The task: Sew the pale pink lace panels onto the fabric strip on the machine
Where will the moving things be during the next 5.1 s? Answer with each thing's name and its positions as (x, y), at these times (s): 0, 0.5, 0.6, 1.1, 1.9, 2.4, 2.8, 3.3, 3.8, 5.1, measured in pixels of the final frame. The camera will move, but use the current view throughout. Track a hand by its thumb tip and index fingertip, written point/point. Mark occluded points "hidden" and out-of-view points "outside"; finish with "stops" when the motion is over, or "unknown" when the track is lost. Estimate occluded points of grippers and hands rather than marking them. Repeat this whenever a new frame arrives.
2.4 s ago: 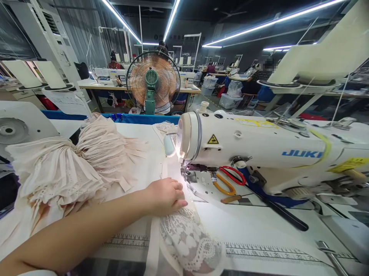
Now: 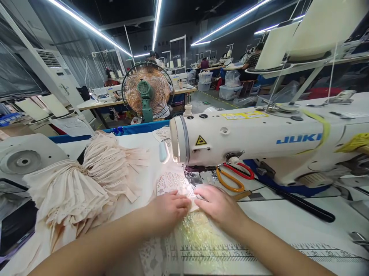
pale pink lace bra panel: (168, 211) (167, 203) (167, 201) (164, 194) (164, 184) (172, 200) (174, 203) (177, 201) (177, 193) (179, 187)
left hand: (181, 216)/(190, 215) (183, 209)/(191, 204) (182, 204)/(190, 202) (179, 188)/(186, 187) (169, 187)/(170, 190) (174, 180)/(172, 182) (173, 196)/(180, 187) (173, 192)/(181, 181) (173, 181)/(176, 182) (171, 180)/(171, 168)
right hand: (201, 200)/(195, 203) (201, 205)/(192, 205) (202, 204)/(191, 203) (205, 206)/(192, 201) (205, 207)/(193, 205) (177, 220)/(173, 222) (191, 211)/(185, 203) (193, 200)/(187, 192) (200, 202)/(192, 198) (221, 225)/(200, 215)

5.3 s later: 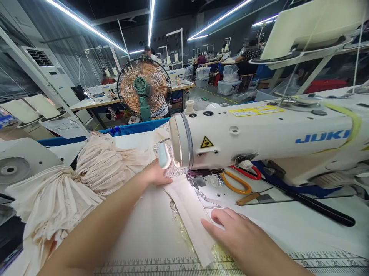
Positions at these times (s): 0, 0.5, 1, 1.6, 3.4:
pale pink lace bra panel: (182, 192) (178, 185) (180, 184) (176, 172) (171, 162)
left hand: (171, 181)/(171, 165) (170, 170)/(170, 158) unknown
right hand: (232, 238)/(208, 228) (227, 230)/(203, 218) (221, 219)/(196, 200) (208, 221)/(190, 184) (197, 216)/(192, 208)

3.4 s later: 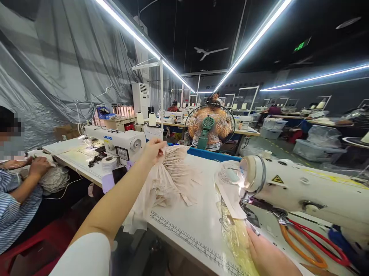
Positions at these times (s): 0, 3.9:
left hand: (171, 141)/(162, 145) (233, 223)/(232, 221)
right hand: (252, 236)/(244, 232) outside

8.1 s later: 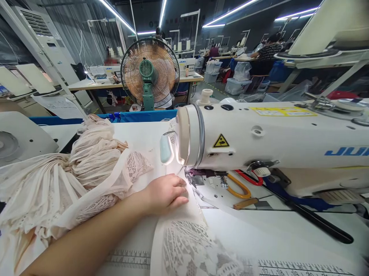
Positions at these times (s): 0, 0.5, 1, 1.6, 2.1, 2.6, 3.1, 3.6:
pale pink lace bra panel: (184, 234) (183, 225) (176, 220) (170, 217) (168, 220) (158, 222) (160, 214) (159, 216)
left hand: (187, 199)/(185, 199) (189, 203)/(188, 204) (189, 203)/(188, 198) (193, 208)/(189, 187) (182, 211)/(183, 185) (172, 206)/(185, 199) (186, 212)/(182, 211) (187, 199)/(180, 202)

